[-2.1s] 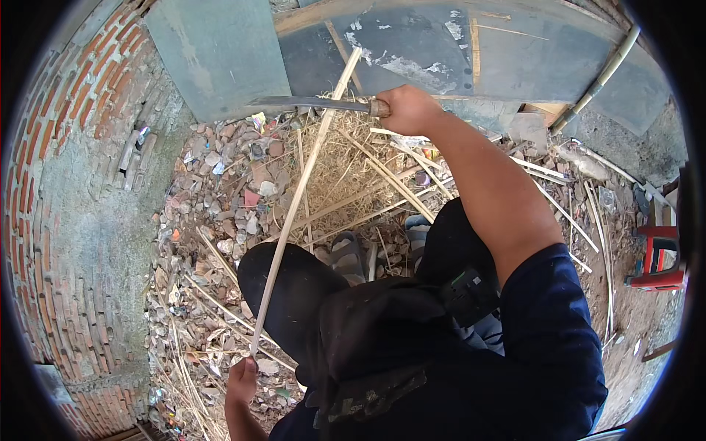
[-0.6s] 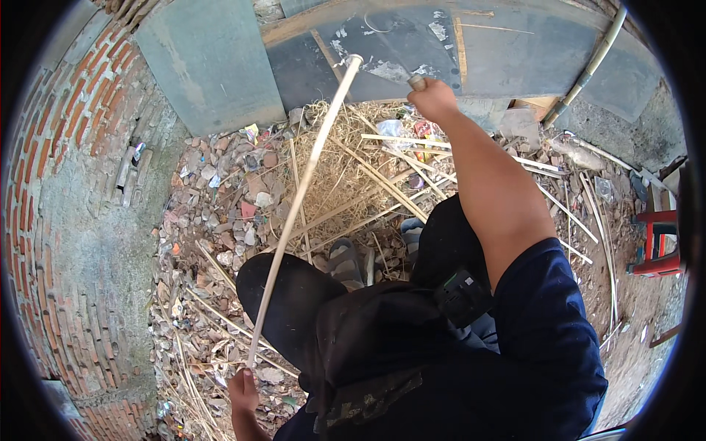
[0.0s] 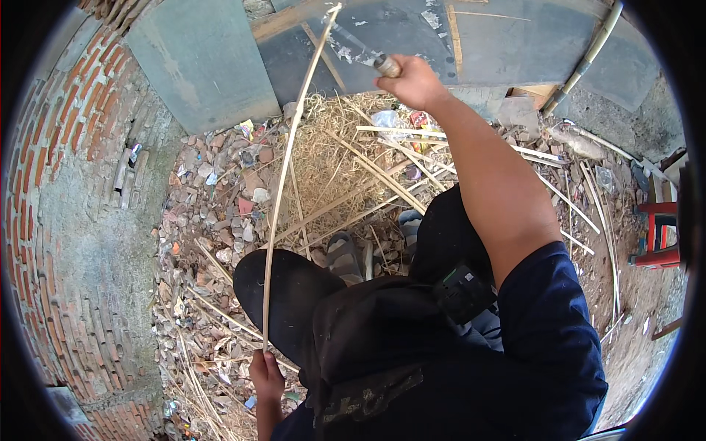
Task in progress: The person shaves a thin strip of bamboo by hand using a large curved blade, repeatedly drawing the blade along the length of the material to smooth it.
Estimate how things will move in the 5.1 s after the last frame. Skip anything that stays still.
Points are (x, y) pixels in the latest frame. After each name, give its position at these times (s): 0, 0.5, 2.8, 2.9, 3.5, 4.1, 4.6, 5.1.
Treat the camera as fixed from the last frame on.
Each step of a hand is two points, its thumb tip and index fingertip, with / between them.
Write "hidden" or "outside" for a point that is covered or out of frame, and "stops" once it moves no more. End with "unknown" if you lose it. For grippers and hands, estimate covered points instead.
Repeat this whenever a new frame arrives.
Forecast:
long thin bamboo strip: (284, 172) (290, 179) (288, 190) (287, 191) (285, 188) (285, 187) (301, 199) (298, 201)
large curved knife with wooden handle: (366, 51) (280, 161) (299, 118) (286, 138) (273, 178) (312, 103) (293, 143) (286, 169)
right hand: (376, 82)/(382, 75) (344, 147)/(342, 143) (350, 138)/(350, 135) (348, 142)/(348, 137) (334, 151)/(338, 148) (357, 127)/(356, 123) (360, 136)/(359, 133) (354, 151)/(353, 146)

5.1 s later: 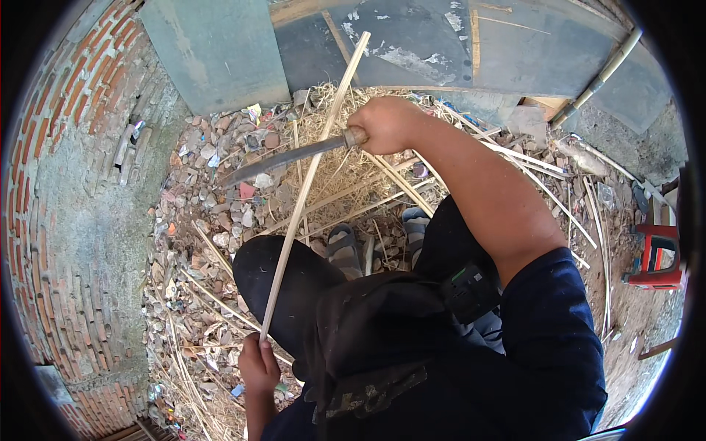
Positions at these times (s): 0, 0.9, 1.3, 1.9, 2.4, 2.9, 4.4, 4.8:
long thin bamboo strip: (306, 187) (303, 188) (305, 185) (303, 169) (293, 168) (304, 178) (307, 187) (305, 187)
large curved knife with wooden handle: (298, 153) (289, 183) (288, 169) (289, 215) (289, 140) (303, 115) (309, 116) (343, 83)
right hand: (369, 141)/(369, 137) (353, 156)/(354, 154) (351, 149)/(355, 148) (343, 169)/(343, 169) (359, 134)/(355, 132) (370, 118)/(365, 114) (380, 114)/(377, 111) (400, 103)/(397, 98)

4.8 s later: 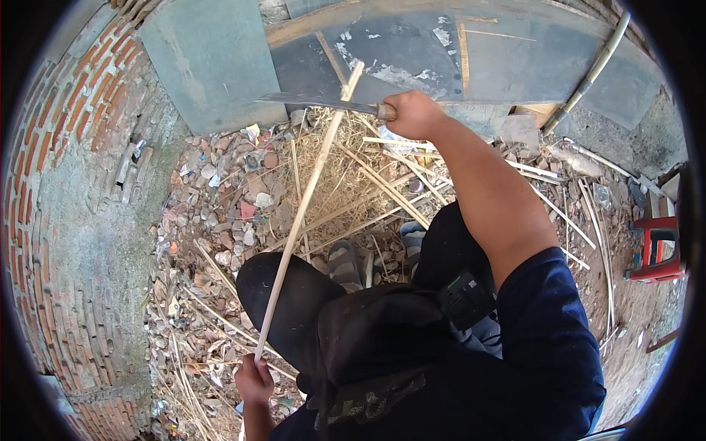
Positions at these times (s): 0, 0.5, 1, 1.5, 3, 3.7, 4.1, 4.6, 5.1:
long thin bamboo strip: (303, 206) (304, 225) (303, 223) (299, 194) (276, 148) (303, 154) (303, 144) (307, 150) (297, 176)
large curved knife with wooden handle: (336, 104) (353, 85) (365, 75) (406, 57) (270, 91) (252, 114) (250, 118) (278, 70) (279, 216)
left hand: (262, 359)/(257, 359) (257, 356)/(253, 354) (257, 355)/(253, 354) (259, 356)/(256, 356) (272, 300)/(257, 295) (285, 307)/(272, 300) (279, 314)/(259, 303) (273, 352)/(272, 355) (276, 351)/(277, 355)
right hand: (391, 121)/(388, 117) (405, 116)/(404, 108) (412, 112)/(411, 103) (423, 97)/(427, 93) (320, 158)/(321, 149) (311, 175)/(305, 167) (307, 175)/(299, 165) (317, 135)/(316, 126) (345, 191)/(336, 186)

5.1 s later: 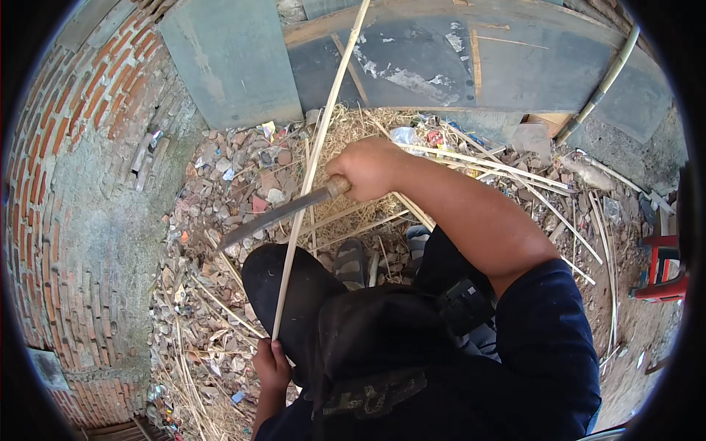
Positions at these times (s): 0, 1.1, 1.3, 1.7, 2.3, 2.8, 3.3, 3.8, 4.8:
long thin bamboo strip: (310, 172) (305, 181) (307, 186) (308, 182) (314, 185) (313, 183) (314, 180) (320, 175) (323, 172)
large curved knife with wooden handle: (289, 208) (284, 197) (283, 235) (281, 205) (289, 211) (286, 222) (286, 216) (293, 177) (313, 133)
right hand: (355, 189)/(346, 183) (351, 184)/(347, 175) (344, 202)/(337, 196) (348, 188)/(341, 181) (353, 180)/(351, 175) (347, 187)/(341, 182) (348, 188)/(346, 186) (360, 166)/(359, 161) (374, 142)/(375, 141)

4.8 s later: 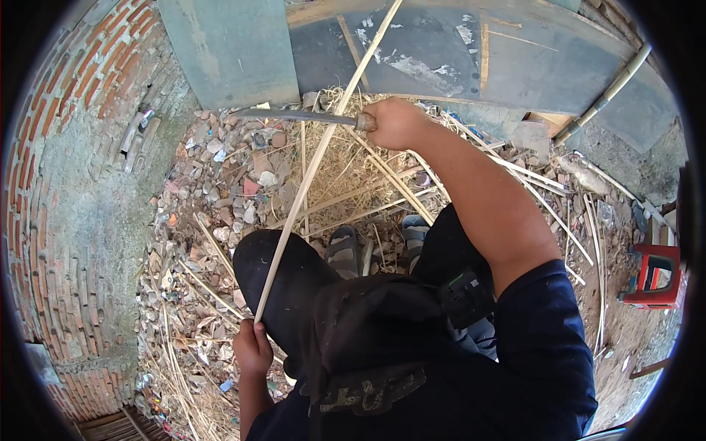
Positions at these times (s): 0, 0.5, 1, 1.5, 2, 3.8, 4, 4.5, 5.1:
long thin bamboo strip: (317, 158) (293, 155) (293, 161) (318, 162) (302, 158) (292, 155) (291, 150) (295, 152) (302, 162)
large curved knife with wooden handle: (309, 116) (291, 136) (284, 156) (320, 111) (297, 122) (274, 162) (307, 98) (300, 121) (291, 144)
right hand: (373, 128)/(373, 126) (356, 145)/(357, 142) (357, 156)/(353, 149) (373, 124)/(378, 125) (361, 134)/(361, 132) (348, 150)/(344, 144) (361, 121)/(360, 117) (367, 135)/(365, 125) (355, 157)/(356, 151)

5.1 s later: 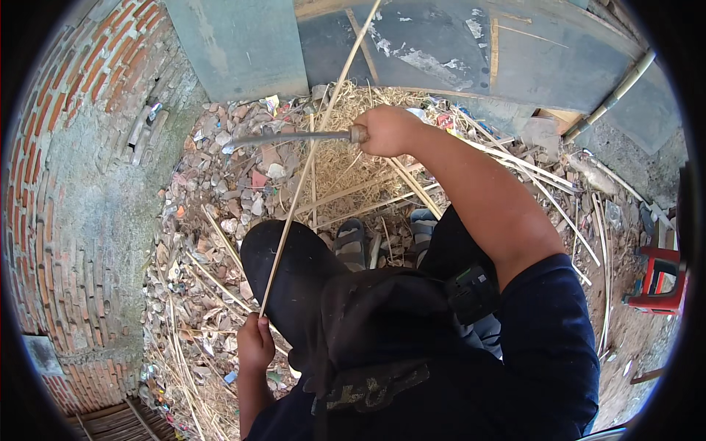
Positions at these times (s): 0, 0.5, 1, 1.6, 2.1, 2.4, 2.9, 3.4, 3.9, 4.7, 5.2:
long thin bamboo strip: (311, 154) (315, 163) (312, 162) (309, 168) (311, 167) (313, 166) (308, 164) (316, 164) (309, 164) (326, 148) (327, 149)
large curved knife with wooden handle: (300, 137) (299, 154) (296, 138) (282, 176) (287, 172) (298, 134) (290, 152) (294, 147) (285, 152) (323, 102) (331, 95)
right hand: (363, 150)/(365, 144) (366, 157)/(365, 150) (359, 147)/(359, 143) (351, 162)/(348, 158) (356, 161)/(358, 155) (361, 145)/(362, 141) (354, 152)/(355, 148) (357, 149)/(360, 143) (352, 145)/(353, 142) (380, 113)/(382, 114) (387, 109)/(390, 106)

